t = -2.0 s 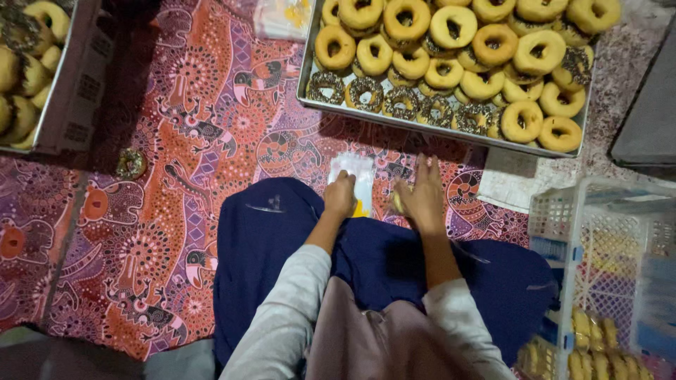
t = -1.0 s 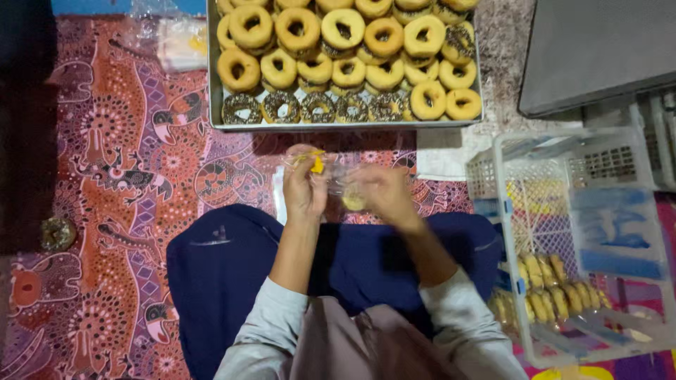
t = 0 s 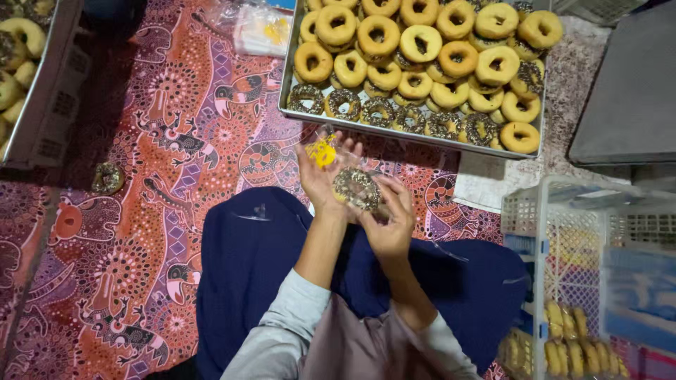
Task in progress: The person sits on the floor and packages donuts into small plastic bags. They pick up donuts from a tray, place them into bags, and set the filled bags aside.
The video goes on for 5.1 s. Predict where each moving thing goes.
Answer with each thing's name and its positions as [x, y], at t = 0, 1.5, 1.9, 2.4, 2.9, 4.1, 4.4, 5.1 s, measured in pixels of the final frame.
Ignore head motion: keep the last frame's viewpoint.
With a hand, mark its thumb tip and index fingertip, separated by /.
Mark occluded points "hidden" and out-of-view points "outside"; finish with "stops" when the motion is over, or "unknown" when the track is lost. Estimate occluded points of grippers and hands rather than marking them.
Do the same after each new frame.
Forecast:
chocolate sprinkle donut: [357, 190] [276, 247] [276, 266] [293, 223] [399, 198] [369, 219] stops
clear bag with yellow logo: [338, 167] [275, 234] [277, 260] [295, 223] [399, 200] [368, 220] stops
chocolate sprinkle donut in clear bag: hidden hidden hidden hidden hidden [336, 243] [255, 256] [339, 220]
left hand: [300, 153]/[325, 139] [268, 251]/[264, 238] [256, 253]/[260, 248] [287, 241]/[284, 246] [383, 195]/[386, 186] [313, 220]/[317, 213] [248, 230]/[249, 231] [322, 211]/[312, 231]
right hand: [357, 206]/[374, 177] [294, 267]/[289, 228] [284, 234]/[273, 237] [331, 225]/[331, 217] [405, 197]/[400, 197] [392, 174]/[402, 157] [286, 227]/[282, 226] [349, 211]/[344, 204]

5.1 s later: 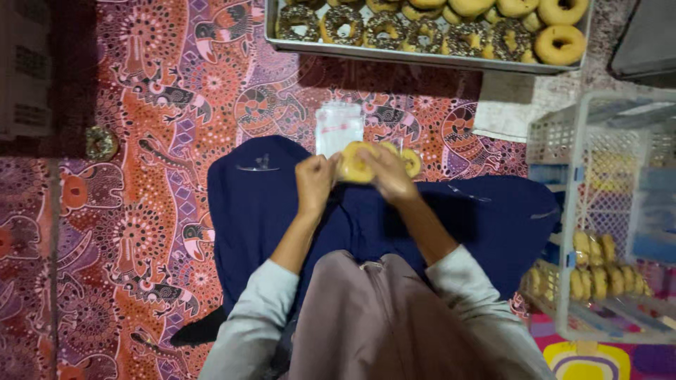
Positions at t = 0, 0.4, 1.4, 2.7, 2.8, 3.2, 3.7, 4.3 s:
donut in clear bag: [409, 163] [417, 155] [439, 136] [639, 244] [646, 242] outside stops
chocolate sprinkle donut: [388, 152] [398, 145] [428, 126] [626, 241] [633, 240] [675, 232] stops
clear bag with yellow logo: [388, 152] [399, 146] [428, 128] [626, 241] [633, 240] [675, 232] stops
chocolate sprinkle donut in clear bag: [357, 163] [391, 160] [400, 133] outside stops
chocolate sprinkle donut: [560, 45] [560, 45] [560, 45] [560, 45] [560, 45] [560, 45] [560, 45] [543, 59]
clear bag with yellow logo: hidden hidden hidden [344, 123] [345, 124] [379, 116] [449, 70] [401, 57]
left hand: [336, 156]/[326, 178] [347, 144]/[339, 141] [377, 132]/[379, 125] [333, 142]/[331, 125] [338, 135]/[337, 134] [377, 131]/[360, 94] [415, 103]/[391, 68] [361, 52]/[384, 43]
right hand: [365, 154]/[359, 146] [383, 159]/[402, 146] [439, 123]/[419, 119] [636, 235]/[652, 230] [636, 209]/[637, 204] [385, 114]/[382, 108] [434, 117]/[436, 86] [532, 77]/[569, 36]

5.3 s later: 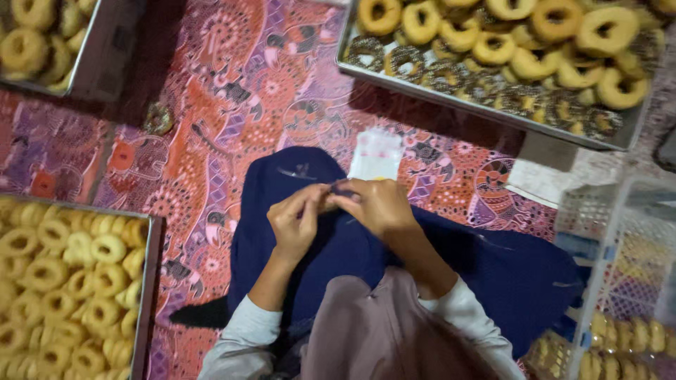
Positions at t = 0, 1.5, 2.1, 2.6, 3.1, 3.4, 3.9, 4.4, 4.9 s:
chocolate sprinkle donut: hidden [313, 200] [448, 175] stops
clear bag with yellow logo: [336, 191] [313, 200] [448, 175] stops
clear bag with yellow logo: hidden hidden [385, 149] [418, 100] [482, 90] [497, 73] [519, 41] [508, 46] [493, 74]
left hand: [315, 189]/[320, 185] [292, 197]/[291, 206] [384, 159]/[386, 153] [425, 138]/[431, 127] [461, 79]/[452, 71] [507, 78]/[467, 32] [471, 46]/[466, 37] [506, 51]/[487, 25] [474, 79]/[481, 48]
right hand: [335, 198]/[337, 187] [334, 198]/[334, 201] [423, 146]/[438, 135] [430, 142]/[434, 116] [481, 101]/[485, 84] [485, 93]/[497, 66] [503, 83]/[497, 70] [546, 65]/[581, 32] [500, 86]/[512, 71]

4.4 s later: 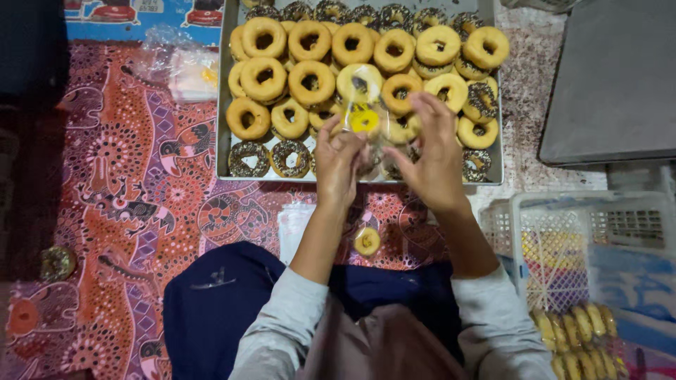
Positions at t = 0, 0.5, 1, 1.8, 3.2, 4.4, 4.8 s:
chocolate sprinkle donut: [447, 93] [447, 93] [447, 93] [411, 169] [285, 275] [241, 323] [265, 332]
clear bag with yellow logo: [363, 125] [348, 164] [354, 154] [318, 165] [287, 271] [240, 312] [265, 320]
left hand: [362, 131]/[341, 110] [336, 170]/[330, 146] [346, 159]/[328, 127] [301, 144]/[302, 134] [262, 306]/[268, 303] [187, 316]/[206, 300] [236, 330]/[233, 321]
right hand: [388, 147]/[403, 117] [354, 179]/[359, 163] [359, 189]/[358, 172] [413, 202]/[421, 140] [290, 284]/[283, 272] [259, 299]/[247, 294] [281, 312]/[274, 312]

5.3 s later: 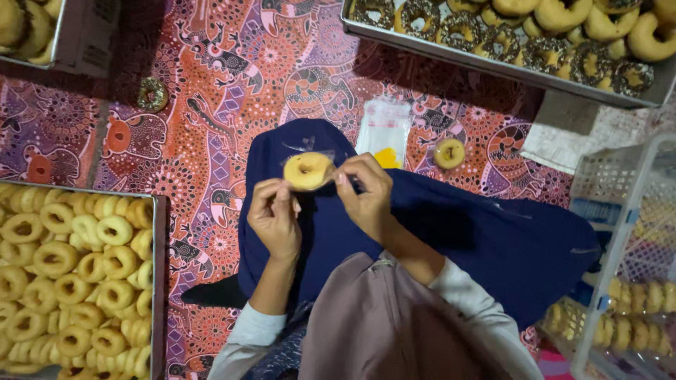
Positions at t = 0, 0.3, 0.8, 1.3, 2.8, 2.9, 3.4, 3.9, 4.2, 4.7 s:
chocolate sprinkle donut: [307, 171] [329, 174] [453, 139] [452, 150] stops
clear bag with yellow logo: [309, 171] [331, 174] [453, 139] [452, 151] stops
chocolate sprinkle donut: outside outside outside outside [460, 99] [425, 127] [312, 199] [303, 193] [320, 180] [307, 173]
clear bag with yellow logo: hidden hidden [393, 122] [425, 119] [451, 87] [417, 114] [320, 189] [311, 184] [323, 173] [310, 169]
left hand: [283, 192]/[289, 192] [320, 186]/[317, 194] [390, 132]/[392, 126] [415, 100]/[417, 80] [442, 144]/[407, 86] [443, 186]/[424, 132] [299, 180]/[302, 179] [286, 178]/[291, 169] [275, 178]/[277, 161] [281, 175]/[285, 178]
right hand: [341, 176]/[343, 176] [359, 184]/[355, 184] [463, 122]/[489, 111] [445, 120]/[449, 96] [448, 122]/[475, 78] [425, 147]/[439, 98] [321, 198]/[322, 193] [363, 142]/[361, 122] [327, 196]/[321, 170] [336, 159]/[335, 161]

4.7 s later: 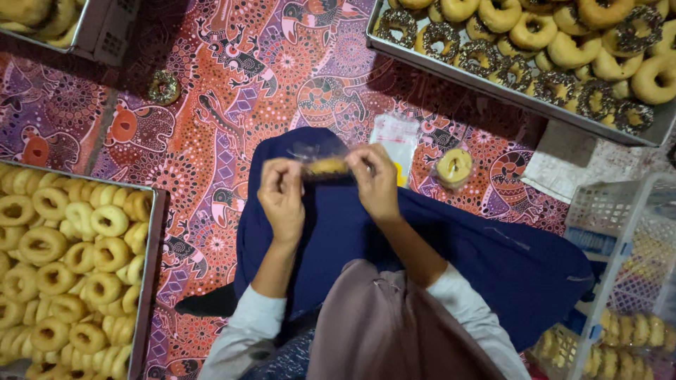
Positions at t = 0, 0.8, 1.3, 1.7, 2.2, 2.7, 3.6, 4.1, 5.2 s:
chocolate sprinkle donut: hidden hidden hidden [482, 161] [522, 197] [640, 276] hidden hidden hidden
clear bag with yellow logo: hidden hidden hidden [482, 161] [522, 197] [640, 276] hidden hidden hidden
chocolate sprinkle donut: [454, 165] hidden hidden [469, 155] [510, 189] [625, 264] hidden hidden hidden
clear bag with yellow logo: [454, 166] hidden hidden [469, 155] [509, 189] [624, 264] hidden hidden hidden
chocolate sprinkle donut: [326, 167] [482, 152] [471, 158] [467, 146] [518, 184] [625, 253] hidden hidden hidden
clear bag with yellow logo: [326, 165] [473, 153] [465, 160] [457, 148] [500, 182] [611, 250] hidden hidden hidden
chocolate sprinkle donut: [637, 30] [637, 30] [637, 30] [637, 30] [637, 30] [637, 30] [637, 30] [637, 30] [525, 100]
clear bag with yellow logo: hidden hidden hidden hidden hidden hidden [406, 127] [463, 118] [457, 48]
left hand: [299, 167]/[302, 171] [445, 142]/[442, 143] [466, 158]/[455, 153] [451, 139]/[464, 142] [494, 181]/[499, 168] [486, 199]/[486, 188] [408, 134]/[410, 129] [450, 97]/[452, 71] [423, 24]/[452, 18]
right hand: [352, 158]/[351, 160] [487, 153]/[480, 146] [474, 165]/[491, 150] [524, 159]/[533, 150] [551, 199]/[555, 189] [646, 272]/[666, 259] [445, 131]/[458, 118] [480, 122]/[488, 102] [516, 121]/[544, 91]

